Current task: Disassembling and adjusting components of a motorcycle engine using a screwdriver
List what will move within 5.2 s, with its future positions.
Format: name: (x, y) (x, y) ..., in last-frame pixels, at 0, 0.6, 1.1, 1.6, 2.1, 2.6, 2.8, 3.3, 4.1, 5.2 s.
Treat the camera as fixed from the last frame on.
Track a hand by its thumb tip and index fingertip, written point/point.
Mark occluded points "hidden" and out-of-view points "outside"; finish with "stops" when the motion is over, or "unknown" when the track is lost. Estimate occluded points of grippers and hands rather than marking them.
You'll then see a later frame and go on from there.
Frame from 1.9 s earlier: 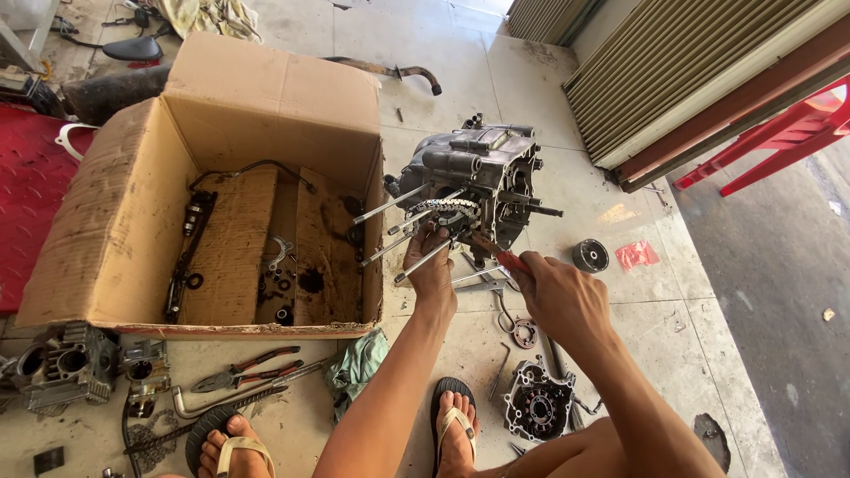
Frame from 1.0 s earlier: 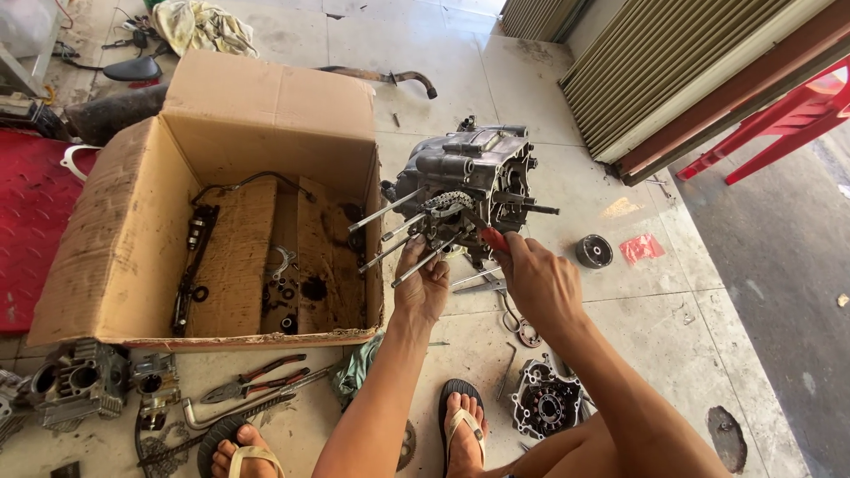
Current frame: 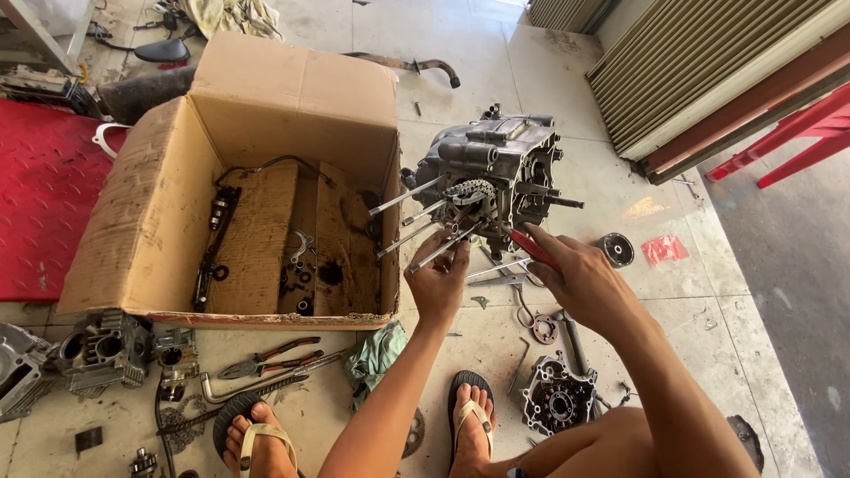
red-handled scraper knife: (523, 242) (521, 229) (523, 229) (520, 226) (518, 225) (519, 231) (520, 234) (518, 236) (524, 228) (524, 253)
right hand: (534, 265)/(526, 227) (543, 248)/(524, 228) (543, 245)/(527, 227) (539, 248)/(522, 229) (542, 249)/(523, 232) (539, 252)/(521, 232) (540, 253)/(523, 236) (544, 253)/(525, 236) (548, 252)/(528, 238) (547, 271)/(531, 254)

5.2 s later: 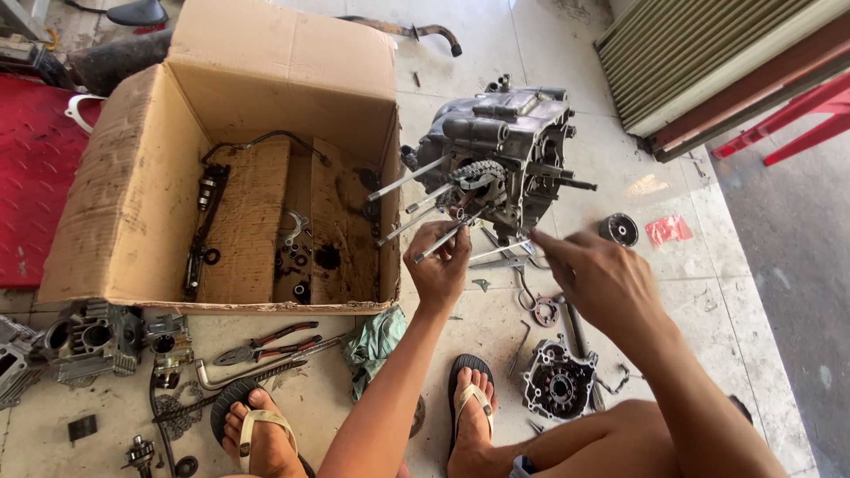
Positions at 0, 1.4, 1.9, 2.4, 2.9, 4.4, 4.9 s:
red-handled scraper knife: (531, 236) (485, 252) (485, 253) (486, 254) (485, 251) (489, 258) (492, 258)
left hand: (469, 227)/(465, 233) (480, 247)/(472, 245) (478, 248)/(471, 246) (485, 252)/(477, 248) (486, 254)/(478, 252) stops
right hand: (555, 255)/(538, 237) (480, 258)/(475, 244) (483, 257)/(479, 242) (486, 260)/(481, 245) (487, 259)/(483, 245) stops

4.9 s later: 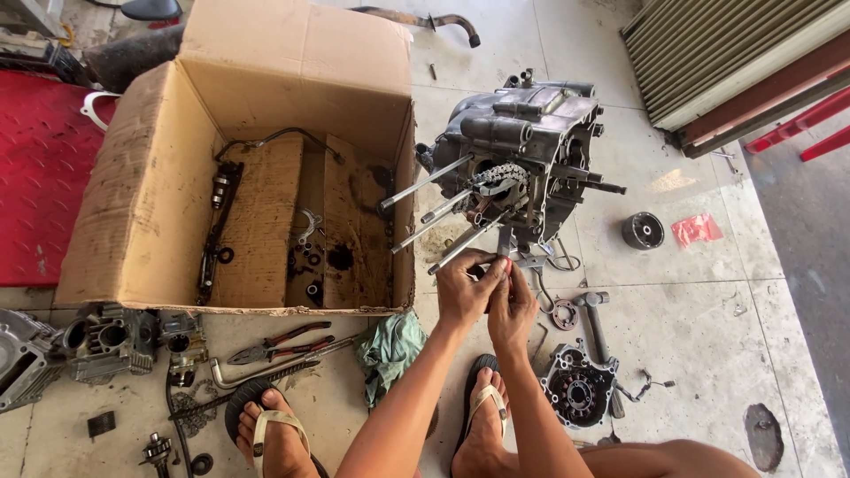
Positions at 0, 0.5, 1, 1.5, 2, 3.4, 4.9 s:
red-handled scraper knife: (506, 263) (497, 261) (504, 263) (502, 265) (504, 265) (538, 285) (549, 263)
left hand: (502, 264)/(494, 260) (495, 263)/(488, 258) (499, 264)/(493, 261) (503, 266)/(494, 263) (498, 266)/(490, 262) (534, 284)/(526, 280) (496, 233)/(491, 219)
right hand: (503, 270)/(501, 254) (499, 269)/(496, 253) (503, 270)/(500, 256) (505, 272)/(502, 256) (502, 274)/(502, 260) (538, 298)/(532, 280) (555, 287)/(561, 253)

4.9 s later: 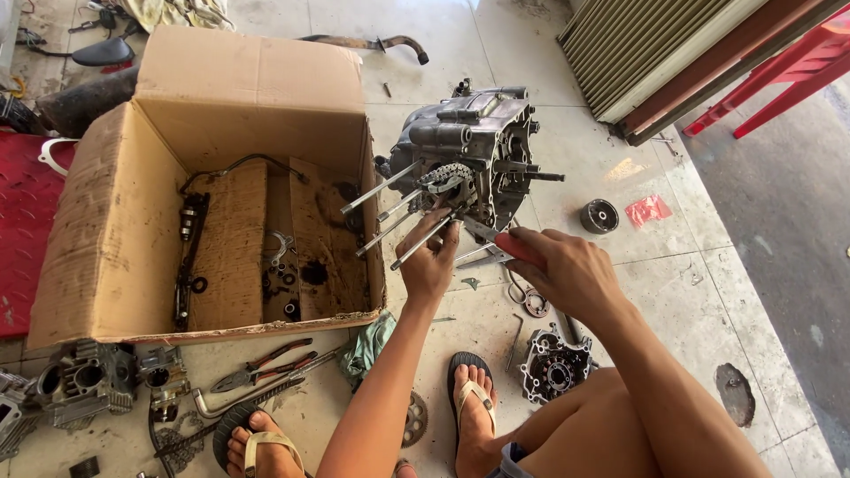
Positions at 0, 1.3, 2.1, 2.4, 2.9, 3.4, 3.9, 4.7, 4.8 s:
red-handled scraper knife: (506, 243) (505, 230) (498, 228) (498, 226) (499, 225) (507, 224) (506, 205) (502, 202) (499, 203)
left hand: (456, 223)/(450, 211) (496, 238)/(507, 242) (501, 234)/(510, 238) (500, 232)/(508, 236) (499, 235)/(507, 239) (503, 224)/(511, 227) (507, 208)/(522, 220) stops
right hand: (513, 263)/(515, 233) (512, 242)/(502, 230) (516, 243)/(505, 228) (514, 242)/(504, 226) (516, 241)/(504, 225) (519, 252)/(512, 214) (521, 224)/(507, 206) stops

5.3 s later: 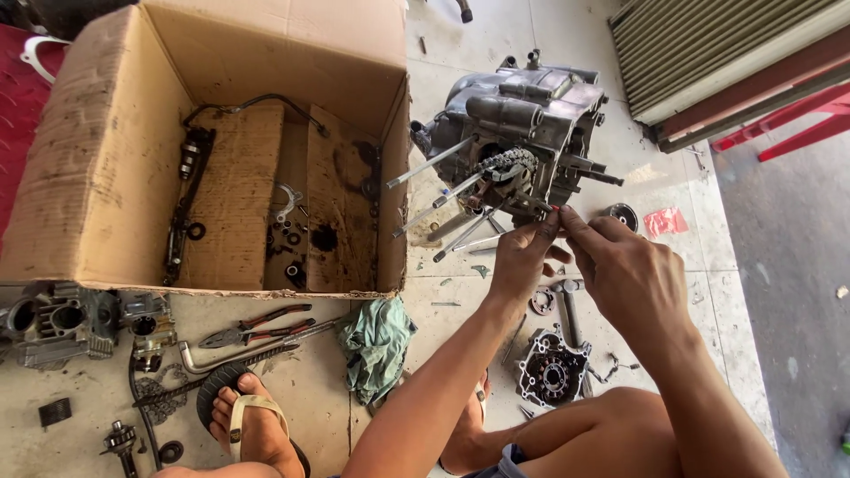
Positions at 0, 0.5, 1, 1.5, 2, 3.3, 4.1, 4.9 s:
red-handled scraper knife: (555, 211) (557, 211) (562, 217) (558, 214) (557, 208) (506, 251) (500, 251) (496, 250)
left hand: (558, 215)/(570, 231) (561, 214)/(571, 231) (564, 217)/(571, 232) (559, 216)/(569, 234) (560, 211)/(566, 237) (503, 238)/(509, 245) (502, 237)/(500, 238) (501, 242)/(496, 242)
right hand: (574, 237)/(561, 213) (577, 238)/(563, 211) (582, 244)/(569, 218) (574, 242)/(565, 217) (573, 240)/(562, 213) (496, 264)/(499, 267) (486, 255)/(487, 272) (482, 259)/(483, 273)

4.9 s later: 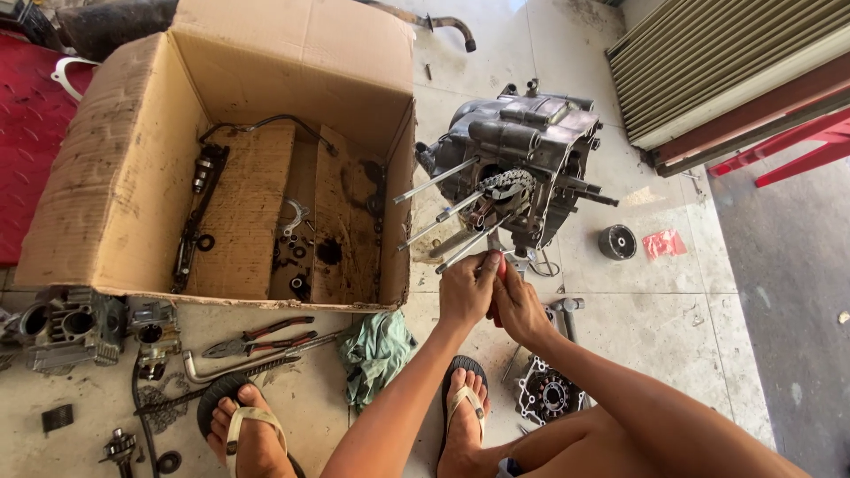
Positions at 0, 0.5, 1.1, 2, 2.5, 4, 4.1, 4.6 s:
red-handled scraper knife: (499, 268) (480, 289) (492, 328) (461, 246) (453, 243) (437, 233) stops
green rag: (377, 355) (377, 355) (407, 380) (484, 303) (470, 305) (481, 298) (472, 297) (499, 289)
left hand: (504, 261)/(500, 261) (495, 276)/(491, 283) (504, 362)/(468, 335) (503, 250)/(481, 260) (495, 247)/(475, 257) (480, 234)/(464, 243) (478, 232)/(462, 244) (486, 232)/(466, 245)
right hand: (485, 277)/(487, 291) (529, 352)/(533, 340) (437, 355)/(423, 353) (503, 249)/(506, 237) (502, 269)/(490, 263) (481, 257)/(476, 264) (482, 246)/(478, 255) (476, 281)/(476, 291)

